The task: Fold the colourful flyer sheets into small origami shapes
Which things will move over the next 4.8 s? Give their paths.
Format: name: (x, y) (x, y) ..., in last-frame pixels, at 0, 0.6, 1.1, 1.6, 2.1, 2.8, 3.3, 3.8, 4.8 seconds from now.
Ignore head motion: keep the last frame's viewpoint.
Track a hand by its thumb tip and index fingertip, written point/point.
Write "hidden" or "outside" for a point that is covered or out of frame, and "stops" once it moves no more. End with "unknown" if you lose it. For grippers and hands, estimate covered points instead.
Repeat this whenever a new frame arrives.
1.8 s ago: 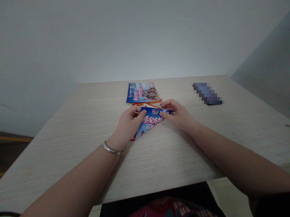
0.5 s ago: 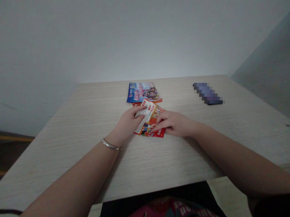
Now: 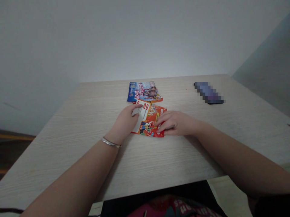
blue and orange flyer sheet: (149, 120) (147, 119) (154, 123) (152, 119) (151, 120) (150, 121) (145, 115) stops
left hand: (137, 114)/(141, 106) (143, 113)/(139, 106) (154, 115)/(154, 113) (148, 111)/(149, 108) (149, 112)/(151, 113) (149, 110)/(149, 112) (139, 105)/(139, 105) (136, 103)/(137, 103) (136, 104)/(137, 102)
right hand: (161, 134)/(157, 135) (159, 121)/(156, 121) (156, 113)/(160, 111) (156, 112)/(155, 113) (154, 114)/(153, 117) (154, 115)/(152, 115) (156, 114)/(157, 112) (157, 109)/(159, 108) (157, 107)/(156, 106)

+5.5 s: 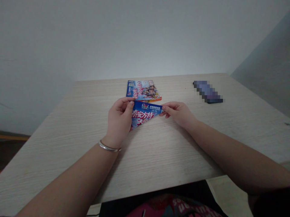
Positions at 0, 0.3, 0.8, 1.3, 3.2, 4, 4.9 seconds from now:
blue and orange flyer sheet: (143, 113) (143, 113) (143, 113) (142, 113) (143, 120) (144, 125) (146, 126)
left hand: (134, 102)/(135, 100) (133, 102)/(136, 100) (133, 102)/(135, 100) (132, 102)/(135, 100) (137, 109)/(140, 109) (141, 111)/(142, 109) (140, 116)/(143, 116)
right hand: (159, 107)/(158, 109) (159, 107)/(157, 109) (159, 109)/(158, 109) (160, 109)/(157, 109) (163, 119)/(165, 123) (155, 121)/(152, 120) (156, 121)/(154, 117)

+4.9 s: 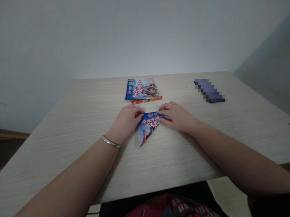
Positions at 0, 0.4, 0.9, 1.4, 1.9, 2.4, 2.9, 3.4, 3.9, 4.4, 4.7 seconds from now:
blue and orange flyer sheet: (148, 124) (148, 124) (152, 120) (154, 119) (154, 119) (155, 117) (154, 119) (154, 118) (153, 119) (153, 121) (153, 122)
left hand: (142, 114)/(144, 115) (143, 115)/(145, 115) (154, 122)/(151, 117) (152, 121)/(151, 116) (152, 122)/(151, 117) (152, 122)/(151, 118) (151, 121)/(150, 119) (153, 122)/(150, 119) (156, 125)/(152, 114) (156, 140)/(153, 113) (151, 146)/(154, 114)
right hand: (159, 119)/(156, 115) (158, 120)/(156, 115) (161, 118)/(157, 114) (168, 115)/(163, 114) (171, 110)/(168, 111) (176, 104)/(170, 105) (166, 114)/(160, 115) (156, 114)/(161, 114) (155, 120)/(163, 114) (158, 121)/(165, 113) (158, 121)/(166, 114)

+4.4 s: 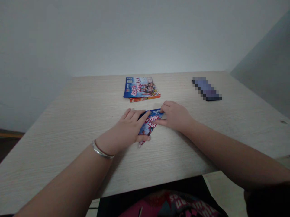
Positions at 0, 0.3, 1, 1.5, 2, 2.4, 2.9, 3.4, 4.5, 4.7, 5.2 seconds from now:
blue and orange flyer sheet: (149, 122) (149, 123) (151, 117) (152, 112) (156, 113) (156, 113) (152, 110) (152, 107) (151, 106) (152, 105) (152, 102)
left hand: (152, 140)/(149, 114) (147, 146)/(149, 114) (147, 138)/(151, 115) (150, 124)/(154, 123) (150, 126)/(154, 125) (149, 123)/(150, 123) (145, 116)/(144, 116) (150, 110)/(148, 112) (145, 107)/(142, 111) (142, 106)/(140, 109) (140, 105)/(139, 106)
right hand: (153, 121)/(161, 114) (154, 122)/(162, 114) (155, 118)/(166, 111) (156, 119)/(159, 117) (173, 115)/(177, 114) (179, 114)/(177, 113) (158, 117)/(156, 114) (158, 110)/(156, 110) (169, 107)/(167, 106) (173, 104)/(170, 103) (171, 101)/(170, 96)

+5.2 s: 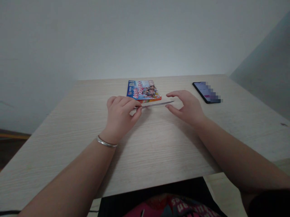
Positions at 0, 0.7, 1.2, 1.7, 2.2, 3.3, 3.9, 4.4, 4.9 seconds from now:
blue and orange flyer sheet: (151, 105) (150, 111) (151, 111) (153, 110) (156, 109) (158, 114) (154, 112) stops
left hand: (140, 107)/(139, 108) (148, 115)/(147, 117) (143, 116)/(141, 119) (139, 115)/(138, 117) (132, 116)/(131, 116) (157, 119)/(152, 114) (146, 126)/(154, 120) (141, 131)/(148, 124) (146, 133)/(152, 121)
right hand: (169, 103)/(168, 99) (154, 115)/(151, 117) (162, 115)/(159, 116) (167, 112)/(166, 112) (170, 111)/(171, 110) (170, 118)/(164, 119) (174, 119)/(164, 121) (182, 117)/(174, 117) (164, 114)/(159, 108)

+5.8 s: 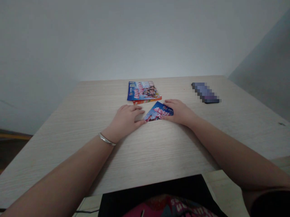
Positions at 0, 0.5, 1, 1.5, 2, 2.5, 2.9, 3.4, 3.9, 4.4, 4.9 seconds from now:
left hand: (145, 120)/(144, 113) (141, 117)/(143, 111) (144, 118)/(143, 121) (146, 118)/(142, 122) (142, 118)/(145, 114) (146, 125)/(150, 116) (147, 124)/(149, 117) (147, 124)/(149, 120) (146, 123)/(148, 120) (145, 124)/(148, 124) (146, 130)/(152, 124)
right hand: (161, 118)/(162, 105) (165, 111)/(164, 111) (162, 110)/(164, 109) (165, 116)/(164, 118) (166, 124)/(160, 123) (163, 123)/(161, 124) (162, 119)/(160, 119) (160, 120)/(160, 119) (160, 120)/(162, 119) (160, 119)/(160, 118) (162, 116)/(160, 117)

